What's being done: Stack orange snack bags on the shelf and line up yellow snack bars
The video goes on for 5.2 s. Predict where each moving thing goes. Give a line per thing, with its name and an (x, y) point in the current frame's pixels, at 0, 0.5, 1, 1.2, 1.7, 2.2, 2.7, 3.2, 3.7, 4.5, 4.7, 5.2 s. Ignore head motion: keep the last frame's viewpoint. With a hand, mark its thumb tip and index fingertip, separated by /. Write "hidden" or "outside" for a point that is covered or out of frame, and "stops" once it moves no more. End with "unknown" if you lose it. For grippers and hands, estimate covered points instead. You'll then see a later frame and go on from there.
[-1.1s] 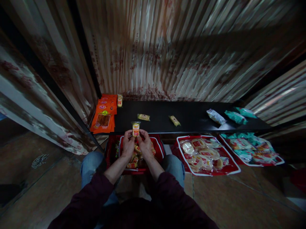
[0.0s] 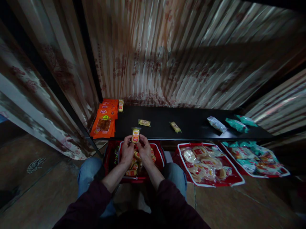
yellow snack bar: (136, 135) (136, 134) (136, 135) (136, 136) (135, 138) (135, 140) (131, 127) (130, 126) (129, 125) (127, 120) (124, 117) (121, 109)
left hand: (133, 143)/(133, 137) (133, 142)/(133, 137) (134, 141)/(133, 138) (133, 143)/(133, 139) (133, 146)/(133, 140) (134, 148)/(133, 141) (128, 132)/(128, 132) (128, 129)/(126, 127) (128, 130)/(127, 125) (126, 126)/(125, 123) (126, 123)/(125, 119) (123, 115)/(124, 114)
right hand: (137, 142)/(139, 135) (137, 141)/(138, 135) (137, 142)/(138, 136) (137, 143)/(138, 136) (137, 145)/(137, 138) (137, 147)/(137, 139) (132, 131)/(133, 126) (133, 130)/(134, 126) (131, 129)/(131, 125) (128, 126)/(129, 122) (127, 123)/(127, 120) (124, 116)/(123, 115)

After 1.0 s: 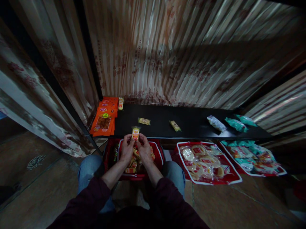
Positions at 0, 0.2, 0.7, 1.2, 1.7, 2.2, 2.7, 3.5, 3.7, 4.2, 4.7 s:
yellow snack bar: (136, 134) (135, 135) (134, 136) (134, 139) (130, 125) (130, 125) (129, 124) (126, 119) (123, 115) (121, 108) (120, 107)
left hand: (133, 139)/(133, 136) (133, 141)/(132, 137) (132, 145)/(132, 139) (133, 146)/(133, 139) (128, 131)/(128, 130) (127, 128)/(126, 126) (127, 129)/(126, 123) (126, 124)/(125, 121) (125, 121)/(125, 118) (123, 114)/(124, 112) (122, 112)/(123, 111)
right hand: (137, 141)/(138, 135) (137, 142)/(138, 135) (136, 143)/(137, 136) (136, 145)/(137, 138) (132, 130)/(133, 125) (133, 128)/(133, 125) (130, 128)/(131, 124) (128, 124)/(128, 121) (127, 122)/(127, 118) (123, 114)/(123, 114) (124, 113)/(122, 113)

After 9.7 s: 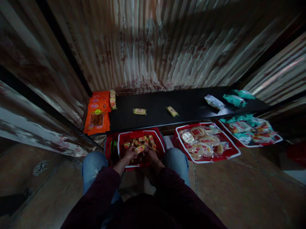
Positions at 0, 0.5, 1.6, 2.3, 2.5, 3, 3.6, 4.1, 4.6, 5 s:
left hand: (138, 152)/(137, 148) (138, 152)/(137, 148) (137, 149)/(136, 149) (137, 148)/(136, 147) (136, 147)/(135, 147) (136, 148)/(135, 148) (136, 145)/(136, 146) (138, 146)/(137, 145) stops

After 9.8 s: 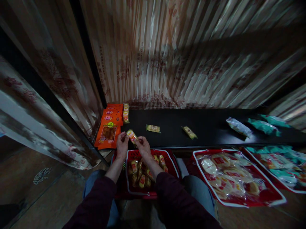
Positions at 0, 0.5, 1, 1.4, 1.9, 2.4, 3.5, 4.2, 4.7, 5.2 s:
yellow snack bar: (132, 136) (130, 129) (128, 121) (127, 118) (125, 117) (125, 118) (126, 122) stops
yellow snack bar: (153, 128) (153, 128) (153, 128) (153, 128) (153, 128) (153, 128) (145, 133) (145, 138) (144, 136) (144, 135)
left hand: (127, 136)/(125, 133) (127, 132)/(127, 128) (127, 126)/(128, 122) (127, 124)/(128, 121) (127, 123)/(127, 121) (127, 124)/(126, 121) (141, 140)/(141, 132) (146, 145)/(143, 137) (142, 142)/(143, 138) (144, 141)/(143, 136)
right hand: (135, 139)/(137, 140) (133, 133)/(133, 134) (131, 125)/(131, 124) (130, 123)/(131, 123) (129, 124)/(128, 123) (131, 126)/(129, 123) (146, 135)/(147, 129) (149, 143)/(147, 135) stops

